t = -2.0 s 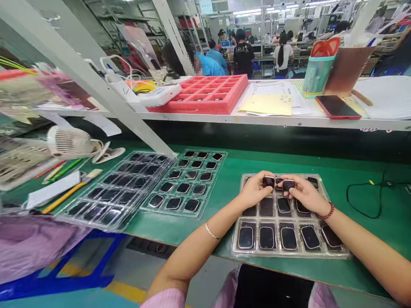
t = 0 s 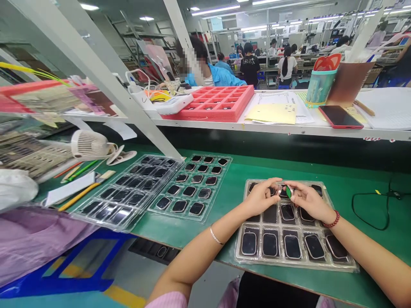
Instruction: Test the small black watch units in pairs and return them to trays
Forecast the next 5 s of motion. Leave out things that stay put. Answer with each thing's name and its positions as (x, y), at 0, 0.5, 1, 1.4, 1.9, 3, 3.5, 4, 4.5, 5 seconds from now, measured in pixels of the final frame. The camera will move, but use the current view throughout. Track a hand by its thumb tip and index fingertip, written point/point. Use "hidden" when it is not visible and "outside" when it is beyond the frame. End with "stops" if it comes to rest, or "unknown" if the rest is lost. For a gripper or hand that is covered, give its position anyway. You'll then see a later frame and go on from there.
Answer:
small black smartwatch unit: (274, 191) (275, 192) (275, 192) (273, 187) (255, 196) (256, 213) stops
small black smartwatch unit: (288, 192) (288, 193) (288, 192) (291, 191) (278, 199) (271, 210) stops
small black smartwatch unit: (288, 212) (288, 212) (288, 212) (288, 212) (288, 212) (280, 182) (285, 190) (281, 191) (280, 190) (284, 187)
small black smartwatch unit: (306, 214) (306, 214) (306, 214) (306, 214) hidden (297, 186) (298, 193) (299, 192) (301, 193) (302, 192)
left hand: (281, 200)/(282, 181) (280, 200)/(282, 184) (282, 202)/(282, 184) (278, 195)/(279, 183) (263, 197)/(265, 199) (281, 185)/(283, 174) (289, 193)/(286, 180) (284, 197)/(288, 186) (286, 192)/(286, 186) (286, 189)/(286, 176)
right hand: (290, 197)/(284, 184) (289, 199)/(282, 185) (289, 198)/(282, 185) (291, 196)/(283, 183) (276, 199)/(275, 200) (299, 186)/(292, 177) (299, 195)/(292, 184) (297, 196)/(292, 186) (296, 195)/(293, 190) (300, 191)/(294, 186)

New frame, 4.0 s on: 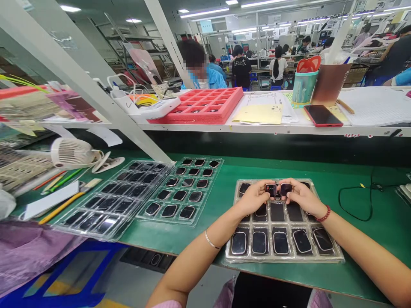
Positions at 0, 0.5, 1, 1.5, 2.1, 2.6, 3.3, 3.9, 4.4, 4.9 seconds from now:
left hand: (272, 196)/(277, 184) (273, 190)/(274, 185) (272, 188)/(274, 175) (271, 187)/(275, 178) (272, 188)/(274, 176) (269, 184)/(274, 180) (271, 196)/(275, 181) (273, 190)/(275, 180) (270, 183)/(274, 186) (272, 195)/(274, 182)
right hand: (284, 194)/(280, 185) (283, 193)/(280, 188) (287, 189)/(282, 185) (286, 190)/(281, 186) (286, 191)/(281, 186) (287, 196)/(281, 187) (285, 197)/(281, 187) (284, 193)/(279, 187) (288, 185)/(279, 186) (284, 194)/(279, 182)

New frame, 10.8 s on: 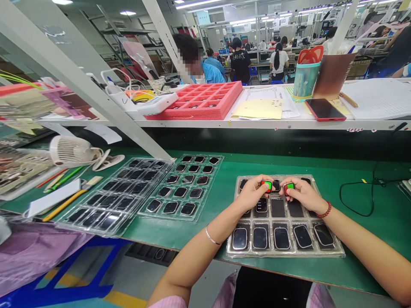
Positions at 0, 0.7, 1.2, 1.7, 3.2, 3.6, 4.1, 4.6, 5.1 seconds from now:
small black smartwatch unit: (266, 186) (267, 184) (268, 185) (269, 186) (268, 183) (267, 178) (265, 174) (269, 183) (271, 184)
small black smartwatch unit: (289, 188) (287, 188) (287, 189) (291, 191) (285, 184) (288, 179) (292, 176) (290, 184) (290, 185)
left hand: (272, 184)/(274, 182) (271, 190)/(273, 179) (271, 192)/(275, 178) (271, 184)/(275, 177) (272, 194)/(273, 174) (273, 187)/(272, 172) (262, 172)/(271, 177) (274, 189)/(275, 176) (274, 190)/(277, 178)
right hand: (284, 191)/(281, 186) (285, 195)/(279, 184) (284, 196)/(279, 187) (284, 191)/(283, 191) (284, 194)/(279, 174) (293, 177)/(284, 172) (296, 174)/(284, 176) (285, 191)/(283, 181) (285, 191)/(283, 184)

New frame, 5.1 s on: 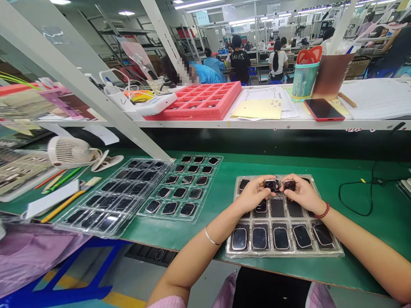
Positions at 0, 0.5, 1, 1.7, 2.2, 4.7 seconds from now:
small black smartwatch unit: (270, 184) (270, 187) (269, 188) (270, 187) (267, 182) (262, 187)
left hand: (274, 190)/(277, 179) (274, 192)/(277, 182) (273, 188)/(276, 184) (273, 190)/(277, 180) (273, 193)/(274, 175) (267, 200)/(268, 172)

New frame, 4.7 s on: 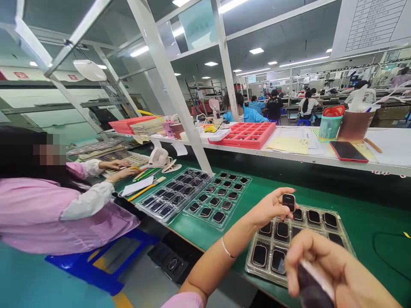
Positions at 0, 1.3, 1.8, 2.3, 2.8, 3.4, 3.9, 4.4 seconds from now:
small black smartwatch unit: (288, 203) hidden (296, 208) (291, 209) (294, 204) (298, 211) stops
small black smartwatch unit: (313, 286) hidden (313, 209) (308, 212) (307, 207) (304, 212) stops

